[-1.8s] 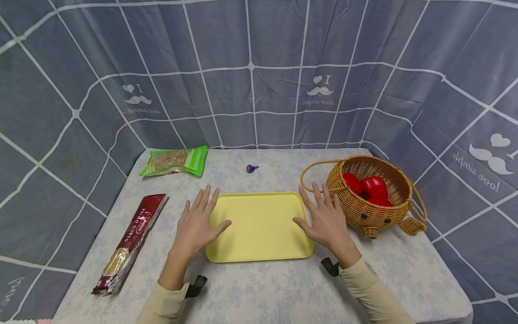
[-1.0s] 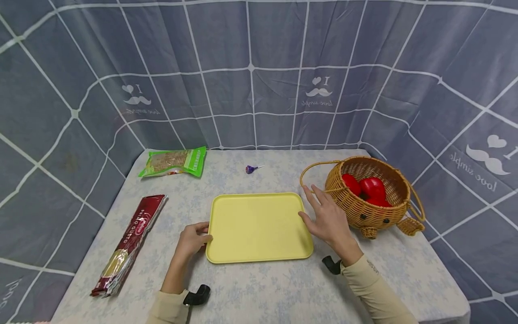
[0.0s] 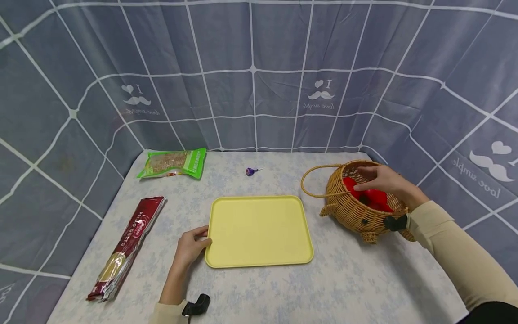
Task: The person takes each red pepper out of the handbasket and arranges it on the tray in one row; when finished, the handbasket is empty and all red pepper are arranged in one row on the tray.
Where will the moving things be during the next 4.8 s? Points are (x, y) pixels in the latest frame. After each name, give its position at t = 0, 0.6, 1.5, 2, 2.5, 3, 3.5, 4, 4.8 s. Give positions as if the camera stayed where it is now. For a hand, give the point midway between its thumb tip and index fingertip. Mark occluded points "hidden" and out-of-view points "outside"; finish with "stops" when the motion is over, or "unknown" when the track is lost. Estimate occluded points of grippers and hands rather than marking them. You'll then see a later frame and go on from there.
red bell pepper: (351, 187) (351, 187) (352, 190) (352, 189) (353, 183) (358, 177) (355, 166) (315, 164) (251, 176)
right hand: (352, 178) (350, 181) (347, 188) (347, 189) (348, 180) (359, 172) (357, 161) (318, 159) (254, 173)

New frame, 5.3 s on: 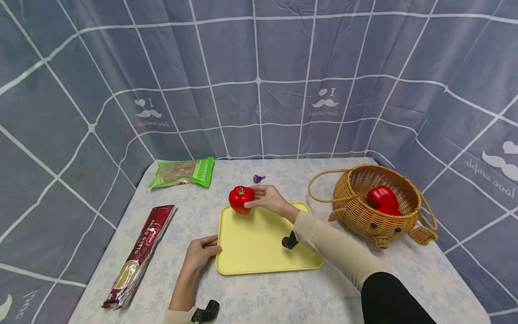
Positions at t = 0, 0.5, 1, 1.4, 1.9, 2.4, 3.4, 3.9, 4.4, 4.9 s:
red bell pepper: (241, 200) (233, 207) stops
right hand: (245, 196) (236, 205) (236, 205) (236, 205) (243, 200) (262, 187) (316, 176) (343, 178) (359, 183) (368, 196)

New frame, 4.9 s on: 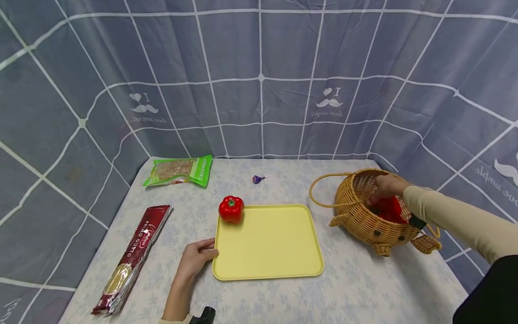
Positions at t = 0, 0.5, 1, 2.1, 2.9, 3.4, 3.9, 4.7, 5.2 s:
red bell pepper: (386, 205) (383, 204) (382, 203) (382, 194) (372, 178) (351, 171) (307, 176) (263, 204) (254, 209)
right hand: (373, 199) (377, 198) (377, 203) (380, 194) (373, 174) (353, 168) (310, 175) (265, 201) (257, 208)

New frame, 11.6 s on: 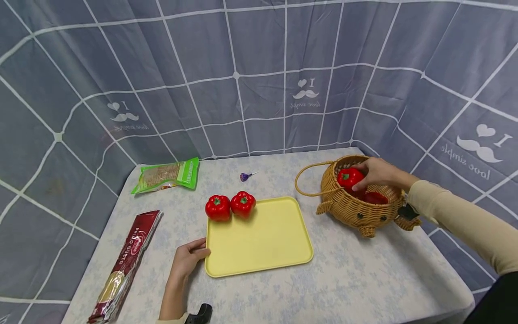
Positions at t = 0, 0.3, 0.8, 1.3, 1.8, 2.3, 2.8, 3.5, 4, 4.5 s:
red bell pepper: (350, 179) (354, 171) (334, 153) (293, 168) (273, 193) (269, 204) (267, 201) (258, 204) stops
right hand: (350, 178) (353, 167) (334, 151) (293, 167) (273, 191) (268, 201) (266, 199) (269, 198) (280, 187) (310, 172)

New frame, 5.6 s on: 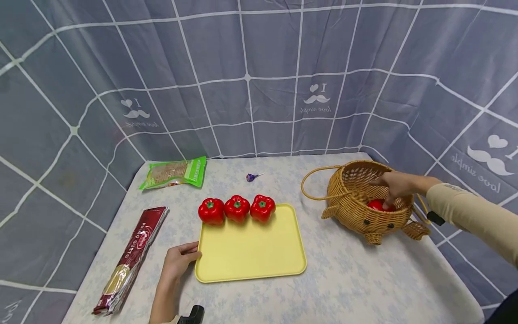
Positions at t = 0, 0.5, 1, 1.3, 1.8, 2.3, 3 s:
red bell pepper: (380, 206) (378, 207) (376, 204) (375, 203) (369, 187) (370, 172) (339, 168)
right hand: (374, 197) (379, 213) unknown

